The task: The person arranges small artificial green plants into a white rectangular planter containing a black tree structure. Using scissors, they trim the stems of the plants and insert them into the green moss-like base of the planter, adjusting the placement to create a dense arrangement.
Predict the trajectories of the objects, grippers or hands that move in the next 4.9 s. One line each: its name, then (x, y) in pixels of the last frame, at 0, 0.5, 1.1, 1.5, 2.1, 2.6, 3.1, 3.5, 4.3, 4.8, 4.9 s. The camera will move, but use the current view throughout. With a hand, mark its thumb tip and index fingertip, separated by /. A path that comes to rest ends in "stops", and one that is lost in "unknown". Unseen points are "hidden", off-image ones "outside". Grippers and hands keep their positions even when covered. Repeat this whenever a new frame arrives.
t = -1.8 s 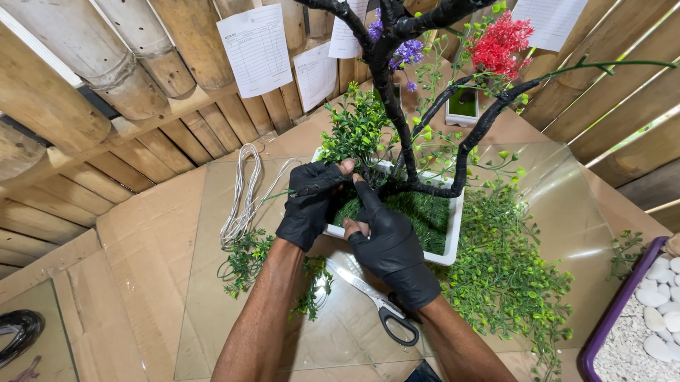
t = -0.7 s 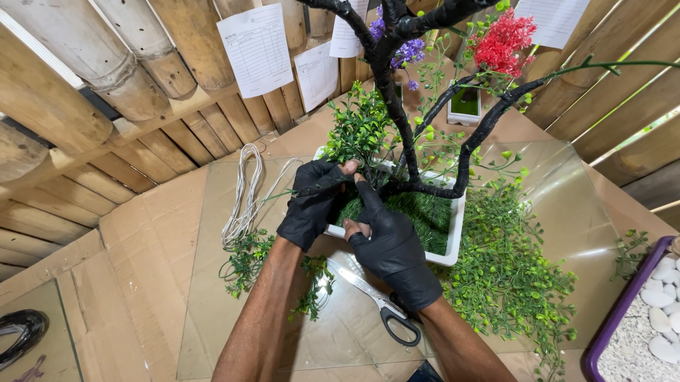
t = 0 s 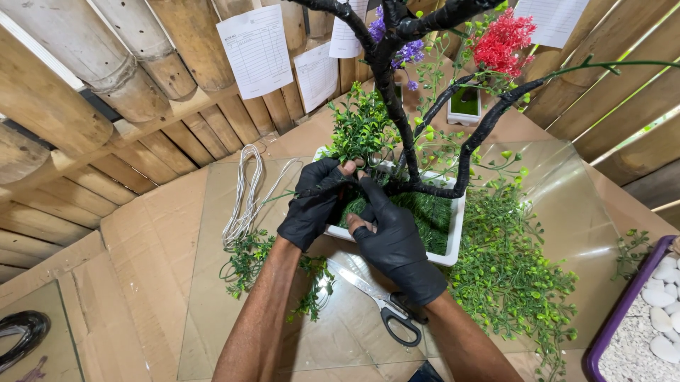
left hand: (359, 158)/(356, 168) (360, 158)/(356, 165) (359, 158)/(354, 162) (361, 159)/(355, 160) (347, 164)/(352, 163) (349, 163)/(353, 165) (350, 167)/(354, 170) (350, 171)/(354, 176) (352, 168)/(351, 171) (365, 164)/(355, 157) (361, 168)/(353, 157)
right hand: (353, 218)/(360, 179) (360, 203)/(361, 161) (358, 204)/(364, 160) (351, 207)/(366, 161) (352, 206)/(366, 158) (351, 205)/(368, 156) (348, 206)/(370, 157) (349, 208)/(366, 160) (357, 209)/(369, 167) (358, 205)/(364, 160) (356, 203)/(365, 158)

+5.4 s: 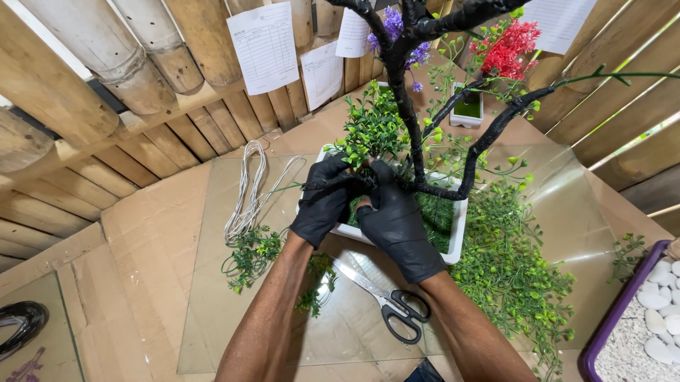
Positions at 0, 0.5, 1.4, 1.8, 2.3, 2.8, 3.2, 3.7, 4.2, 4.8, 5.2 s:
white planter with black tree: (404, 209) (404, 209) (404, 209) (402, 208) (394, 209) (387, 211) (387, 214) (388, 214) (390, 215) (381, 219) (378, 221)
left hand: (365, 163)/(351, 155) (363, 164)/(349, 156) (362, 157)/(348, 149) (358, 155)/(345, 148) (328, 161)/(327, 154) (336, 225)/(335, 216) (336, 224)/(334, 218) (335, 226)/(335, 220) (333, 227)/(334, 219) (328, 232)/(331, 225) (327, 230)/(330, 224)
right hand: (366, 199)/(372, 159) (370, 200)/(385, 166) (363, 204)/(375, 161) (365, 209)/(372, 169) (401, 224)/(399, 206) (416, 218)/(413, 204) (406, 214)/(412, 205) (406, 216)/(411, 207) (403, 220)/(409, 205) (398, 221)/(402, 213) (398, 223)/(403, 213)

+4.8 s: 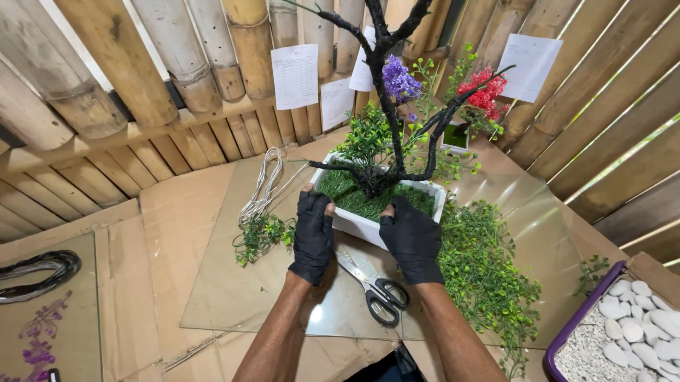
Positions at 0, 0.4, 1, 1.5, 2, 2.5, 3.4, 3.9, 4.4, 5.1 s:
left hand: (331, 206)/(334, 203) (330, 205)/(333, 203) (337, 208)/(333, 200) (342, 209)/(334, 199) (344, 209)/(335, 201) (343, 210)/(335, 202) (345, 210)/(337, 203) (277, 239)/(272, 224) (318, 290)/(306, 272) (295, 283)/(294, 266)
right hand: (388, 206)/(393, 202) (387, 205)/(393, 201) (386, 207)/(393, 207) (385, 206)/(392, 208) (373, 211)/(389, 208) (375, 211)/(392, 201) (377, 211)/(392, 195) (379, 211)/(392, 200) stops

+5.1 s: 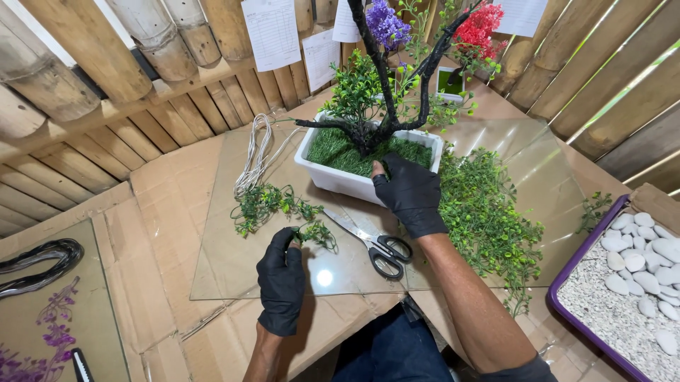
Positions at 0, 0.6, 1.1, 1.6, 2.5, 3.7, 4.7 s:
small green leafy sprig: (312, 231) (308, 223) (329, 257) (356, 283) (371, 223) (347, 187) (364, 193)
left hand: (293, 246)/(290, 231) (302, 231)/(298, 231) (329, 253)/(333, 240) (324, 283)/(363, 307) (369, 242)/(369, 240) (365, 219)/(371, 229) (381, 225)/(389, 227)
right hand: (375, 165)/(384, 165) (374, 165)/(384, 168) (355, 238)/(356, 213) (382, 265)/(378, 247) (381, 245)/(382, 232) (380, 218)/(375, 209) (396, 226)/(395, 217)

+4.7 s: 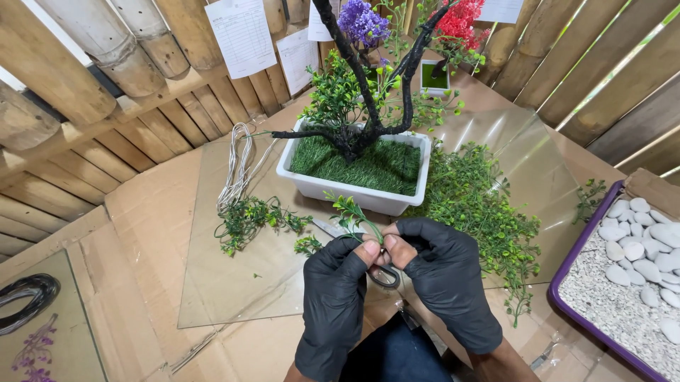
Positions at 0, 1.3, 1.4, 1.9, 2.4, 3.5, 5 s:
small green leafy sprig: (352, 215) (366, 220) (366, 220) (362, 218) (362, 217) (322, 121) (346, 106)
left hand: (373, 244)/(382, 244) (387, 248)/(396, 253) (384, 250)/(394, 253) (382, 247)/(390, 251) (383, 247)/(393, 250) (334, 138)/(341, 150) (355, 120)/(356, 139)
right hand: (389, 242)/(387, 233) (401, 249)/(401, 239) (400, 251)/(400, 239) (400, 251)/(399, 240) (401, 248)/(397, 239) (366, 175)/(372, 163) (367, 179)/(370, 173)

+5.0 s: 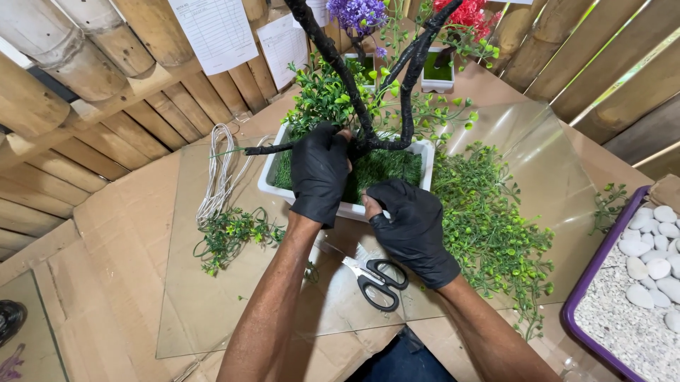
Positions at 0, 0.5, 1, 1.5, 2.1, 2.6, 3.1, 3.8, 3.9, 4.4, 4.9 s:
left hand: (346, 127)/(348, 149) (344, 128)/(345, 142) (346, 129)/(345, 139) (346, 125)/(347, 142) (345, 124)/(345, 139) (346, 124)/(344, 138) (347, 126)/(341, 138) (350, 128)/(346, 139) (349, 128)/(345, 139) (348, 123)/(343, 126) (341, 101)/(334, 104)
right hand: (360, 200)/(364, 192) (361, 201)/(365, 191) (362, 200)/(364, 192) (382, 157)/(372, 150) (381, 171)/(368, 158) (405, 156)/(388, 145) (402, 141)/(376, 142) (384, 151)/(376, 141) (379, 154)/(375, 140) (378, 155)/(376, 145) (381, 162)/(381, 156)

